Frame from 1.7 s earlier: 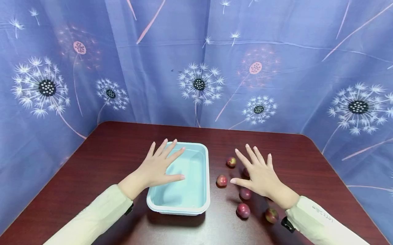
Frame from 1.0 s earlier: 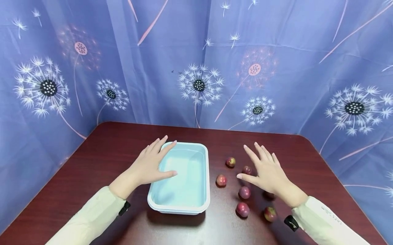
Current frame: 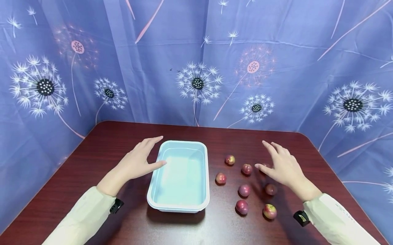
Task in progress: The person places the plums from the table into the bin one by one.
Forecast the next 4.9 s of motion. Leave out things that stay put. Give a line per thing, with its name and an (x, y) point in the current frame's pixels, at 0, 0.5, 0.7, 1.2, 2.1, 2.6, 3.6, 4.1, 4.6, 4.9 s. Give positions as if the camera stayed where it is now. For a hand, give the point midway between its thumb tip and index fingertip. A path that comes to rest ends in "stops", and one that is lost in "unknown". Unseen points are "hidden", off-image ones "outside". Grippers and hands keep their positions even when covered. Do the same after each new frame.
left hand: (166, 150) (161, 150) (159, 150) (157, 150) (156, 153) (156, 158) (160, 160) stops
right hand: (262, 153) (265, 155) (266, 156) (267, 158) (266, 164) (268, 165) (266, 168) stops

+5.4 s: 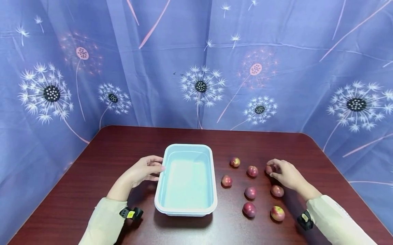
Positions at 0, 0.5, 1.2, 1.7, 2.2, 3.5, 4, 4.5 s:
red plum: (270, 169) (273, 167) (271, 163) (267, 159) (263, 154) (238, 147) (227, 148) (215, 152)
right hand: (271, 170) (274, 168) (273, 164) (270, 161) (265, 157) (240, 148) (229, 149) (217, 152)

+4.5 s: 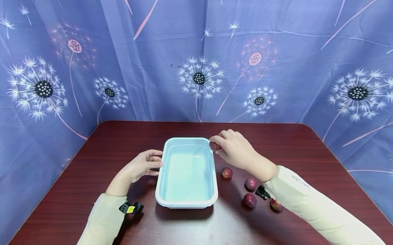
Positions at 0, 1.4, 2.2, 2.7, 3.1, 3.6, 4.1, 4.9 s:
red plum: (215, 146) (192, 170) (186, 177) (186, 180) (188, 183) stops
right hand: (217, 146) (194, 171) (187, 179) (188, 181) (191, 184) (188, 183) (186, 180) (187, 174)

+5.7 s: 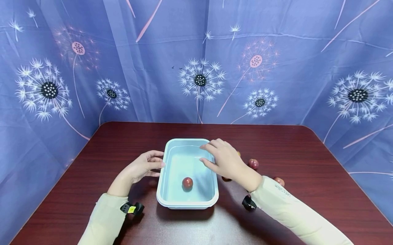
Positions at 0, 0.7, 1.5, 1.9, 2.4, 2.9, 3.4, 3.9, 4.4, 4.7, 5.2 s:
right hand: (202, 154) (215, 145) (233, 140) (239, 141) (243, 145) (246, 150) (248, 156) (250, 161) (251, 164) stops

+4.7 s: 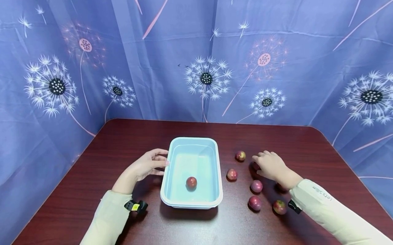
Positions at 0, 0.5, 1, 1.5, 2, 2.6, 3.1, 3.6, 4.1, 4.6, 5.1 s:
dark red plum: (256, 165) (258, 166) (259, 162) (259, 158) (258, 156) (253, 153) (244, 150) (232, 149) (225, 147) (212, 152) (203, 162)
right hand: (258, 166) (259, 166) (259, 164) (258, 159) (258, 157) (252, 153) (243, 150) (232, 149) (225, 148) (213, 153) (204, 163)

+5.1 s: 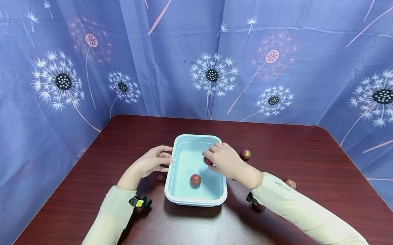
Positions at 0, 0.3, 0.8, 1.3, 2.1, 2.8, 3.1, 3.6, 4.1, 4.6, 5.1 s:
dark red plum: (208, 160) (207, 163) (203, 162) (203, 165) (203, 168) stops
right hand: (208, 161) (207, 164) (204, 165) (204, 167) (202, 168) (201, 163) (204, 160) (214, 153) (227, 148) (233, 151) (236, 158)

